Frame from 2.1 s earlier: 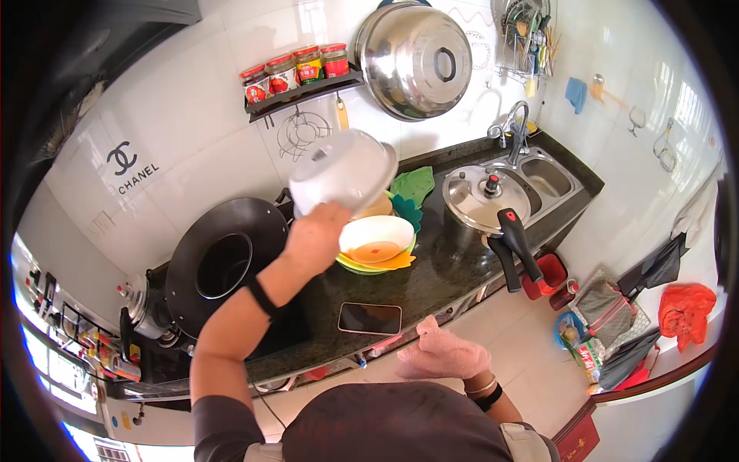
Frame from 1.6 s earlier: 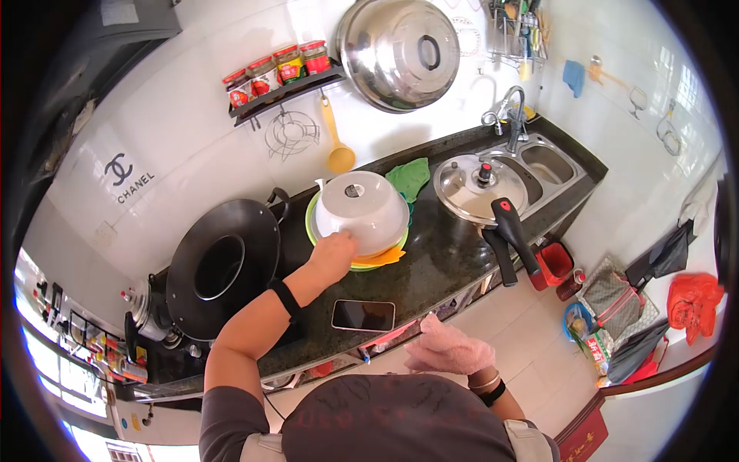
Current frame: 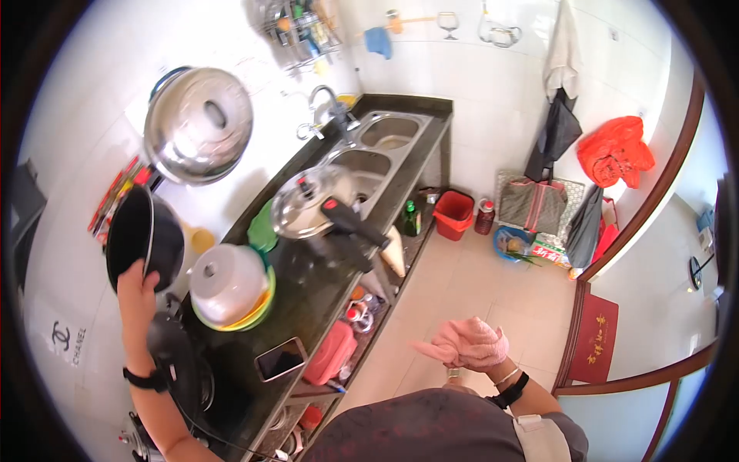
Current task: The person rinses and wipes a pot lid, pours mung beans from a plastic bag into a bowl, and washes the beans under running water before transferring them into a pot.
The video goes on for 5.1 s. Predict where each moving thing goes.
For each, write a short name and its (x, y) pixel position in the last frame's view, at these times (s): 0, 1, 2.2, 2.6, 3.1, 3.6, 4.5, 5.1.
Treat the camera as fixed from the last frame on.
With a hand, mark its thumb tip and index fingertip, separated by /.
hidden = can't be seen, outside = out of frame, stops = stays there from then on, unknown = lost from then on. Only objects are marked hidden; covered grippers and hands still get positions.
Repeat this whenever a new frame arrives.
black inner pot: (146, 240) (368, 99) (337, 123) (356, 100) (422, 101) (430, 100) (429, 107) (429, 107)
steel pressure cooker: (314, 204) (314, 204) (314, 204) (314, 204) (314, 204) (314, 204) (314, 204) (336, 212)
pink cloth: (464, 344) (541, 182) (446, 131) (443, 126) (488, 120) (487, 109) (384, 153) (434, 181)
left hand: (152, 275)/(145, 263) (344, 98)/(350, 94) (355, 124)/(347, 126) (357, 86)/(351, 92) (439, 105)/(432, 106) (448, 111)/(441, 111) (355, 235)/(348, 243) (392, 232)/(392, 234)
right hand: (446, 351)/(442, 348) (542, 170)/(536, 174) (436, 130)/(438, 131) (449, 126)/(429, 126) (485, 114)/(474, 120) (484, 103)/(479, 110) (369, 148)/(372, 163) (415, 178)/(414, 186)

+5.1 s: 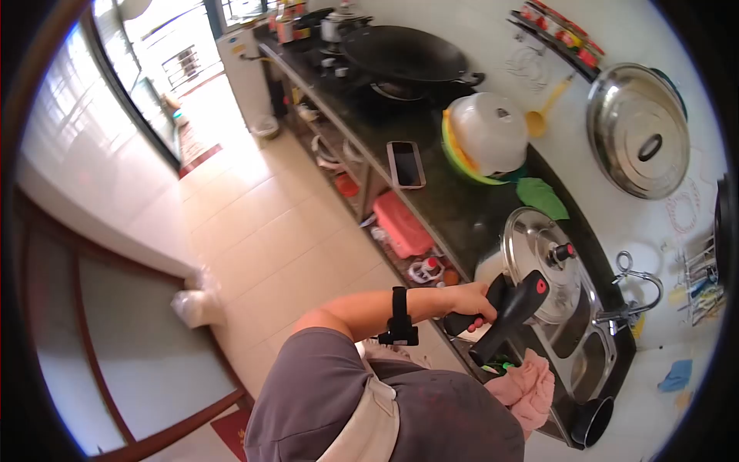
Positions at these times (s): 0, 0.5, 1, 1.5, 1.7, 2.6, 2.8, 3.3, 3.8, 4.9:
steel pressure cooker: (538, 268) (305, 284) (183, 243) (186, 209) (185, 202) (189, 206) (198, 221) (197, 226) (197, 226) hidden
pink cloth: (524, 390) (361, 432) (168, 258) (180, 161) (184, 162) (163, 171) (175, 176) (186, 175) (180, 124) (464, 214)
left hand: (494, 320)/(491, 319) (258, 362)/(256, 363) (177, 264)/(175, 265) (187, 224)/(185, 226) (189, 214)/(188, 215) (192, 224)/(191, 226) (204, 245)/(203, 246) (203, 252)/(198, 251) (191, 162)/(199, 150) (483, 176)/(483, 174)
right hand: (539, 369)/(531, 365) (406, 381)/(400, 394) (213, 251)/(213, 268) (203, 176)/(206, 178) (204, 179)/(208, 180) (176, 175)/(179, 182) (190, 181)/(192, 187) (203, 182)/(203, 184) (187, 145)/(190, 144) (341, 396)/(338, 392)

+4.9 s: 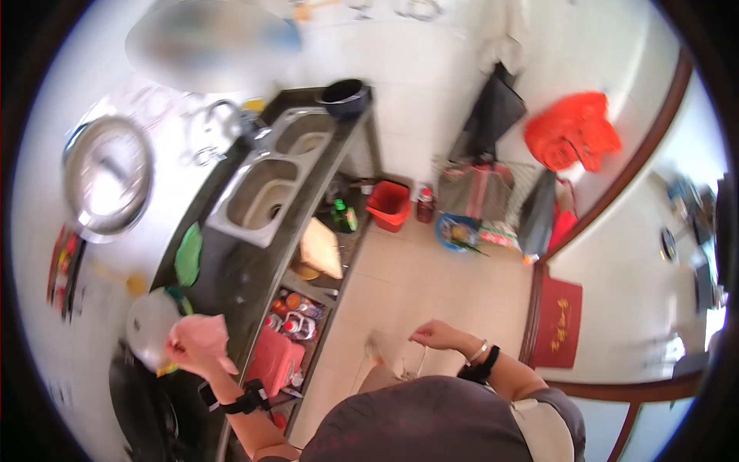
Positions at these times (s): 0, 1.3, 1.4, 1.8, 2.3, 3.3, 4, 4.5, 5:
pink cloth: (202, 342) (271, 233) stops
grey tote bag with pink trim: (476, 191) (484, 138) (483, 138) (484, 137) (523, 116) (522, 141) (539, 146) (533, 186) (529, 200)
white patterned tote bag with black handles: (502, 191) (502, 191) (502, 191) (502, 191) (502, 191) (502, 191) (502, 191) (490, 180) (487, 180)
left hand: (179, 331)/(178, 332) (406, 176)/(403, 176) (406, 174)/(403, 175) (411, 169)/(409, 167) (503, 144)/(504, 147) (485, 144)/(483, 144) (515, 166)/(515, 164) (489, 146)/(486, 145) (486, 146)/(484, 147)
right hand: (413, 339)/(414, 341) (494, 159)/(496, 158) (493, 158)/(495, 158) (495, 154)/(497, 154) (497, 153)/(495, 153) (508, 170)/(507, 174) (529, 179)/(526, 181) (522, 213)/(520, 220) (537, 225)/(533, 231)

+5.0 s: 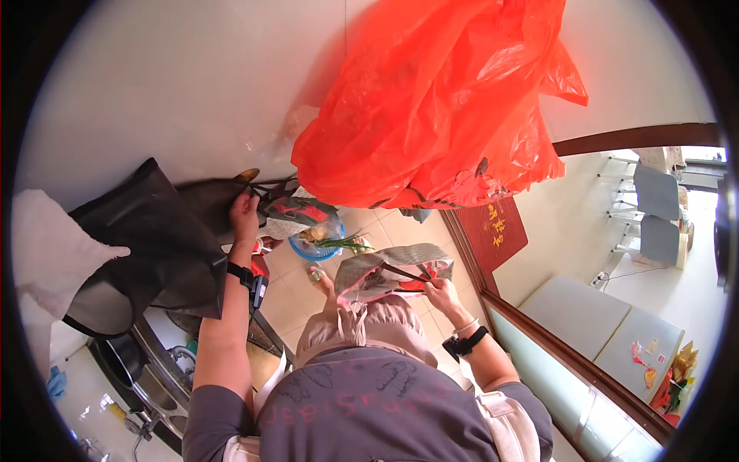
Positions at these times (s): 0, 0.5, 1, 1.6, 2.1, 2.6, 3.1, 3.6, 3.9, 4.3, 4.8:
grey tote bag with pink trim: (390, 273) (415, 240) (408, 247) (378, 272) stops
white patterned tote bag with black handles: (300, 210) (302, 217) (293, 225) (303, 254) (297, 274) (291, 280) (274, 293) (285, 282) (289, 277) stops
clear zip bag of dark contents: hidden hidden hidden hidden (305, 247) (297, 276) (325, 254) (318, 284) (313, 287) (319, 284) (306, 286)
small red plastic bag: hidden hidden hidden hidden hidden (299, 237) (304, 228) (294, 247) (292, 259) (304, 257) (292, 268)
left hand: (256, 196)/(253, 197) (256, 216)/(264, 224) (298, 267)/(295, 278) (340, 325)/(334, 330) (345, 339)/(342, 344) (346, 343)/(345, 348) (345, 349)/(344, 356) (358, 343)/(357, 346) (357, 344)/(356, 345) (352, 343)/(351, 346) (355, 346)/(353, 351)
right hand: (422, 286)/(421, 291) (427, 263)/(426, 261) (418, 257)/(424, 247) (347, 177)/(347, 177) (336, 230)/(334, 222) (315, 297)/(304, 281) (329, 219)/(332, 214) (315, 256)/(322, 253) (320, 286)/(325, 283) (333, 285)/(337, 281) (324, 294)/(327, 288)

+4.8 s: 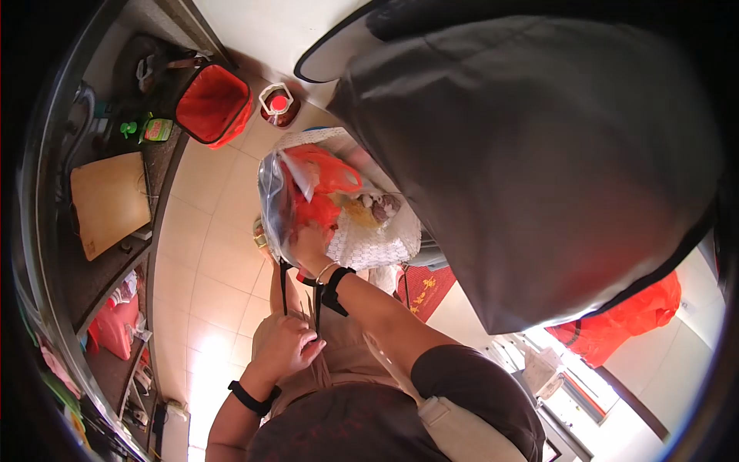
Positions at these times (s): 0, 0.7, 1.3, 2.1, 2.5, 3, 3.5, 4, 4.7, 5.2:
white patterned tote bag with black handles: (341, 202) (324, 208) (322, 209) (329, 205) (331, 214) (339, 222) (335, 222) (336, 217) (349, 220) (351, 225)
clear zip bag of dark contents: (279, 202) (277, 189) (297, 195) (312, 203) (312, 203) (285, 192) (305, 192) (325, 192) (278, 181) (254, 197)
small red plastic bag: (318, 185) (316, 189) (332, 198) hidden hidden (330, 232) (333, 228) (349, 221) (370, 212) (370, 212)
left hand: (322, 345)/(310, 345) (311, 341)/(295, 346) (305, 337)/(292, 345) (293, 344)/(280, 351) (303, 347)/(292, 351) (310, 345)/(299, 345) (323, 358)/(311, 360) (323, 367)/(314, 368) (342, 368)/(331, 369) (324, 358)/(315, 361)
right hand: (293, 234)/(300, 231) (281, 241)/(291, 234) (331, 188)/(339, 183) (348, 202)/(350, 197) (326, 221)/(332, 220) (294, 248)/(302, 245) (310, 247)/(320, 238) (386, 203)/(395, 207) (278, 239)/(280, 210) (292, 264)/(272, 228)

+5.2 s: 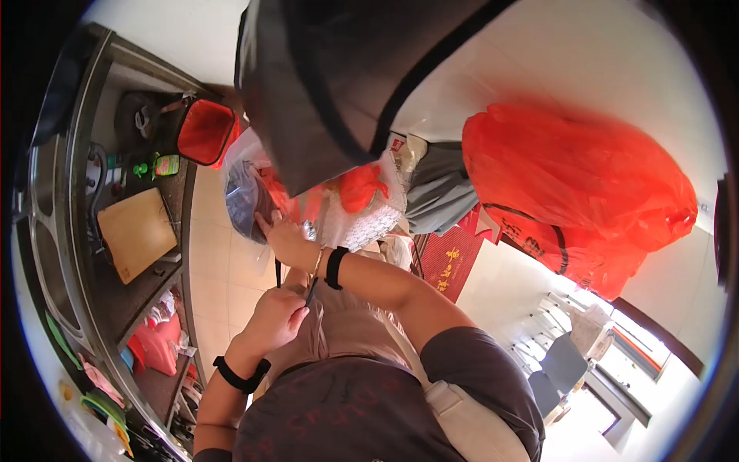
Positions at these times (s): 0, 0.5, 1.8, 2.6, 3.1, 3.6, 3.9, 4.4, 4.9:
white patterned tote bag with black handles: (341, 202) (334, 200) (374, 149) (327, 124) (327, 124) (327, 124) hidden hidden hidden
small red plastic bag: (360, 187) (380, 183) hidden hidden hidden hidden hidden hidden hidden
small clear bag of mung beans: hidden hidden hidden (362, 173) (132, 331) (100, 399) hidden hidden hidden
left hand: (307, 311)/(298, 314) (313, 311)/(306, 312) (373, 121)/(375, 116) (300, 183)/(300, 167) (126, 337)/(129, 304) (99, 393)/(89, 387) (87, 388)/(80, 382) unknown
right hand: (283, 241)/(261, 213) (354, 186)/(354, 167) (385, 127)/(385, 124) (370, 124)/(370, 134) (99, 308)/(115, 304) (83, 394)/(84, 387) unknown

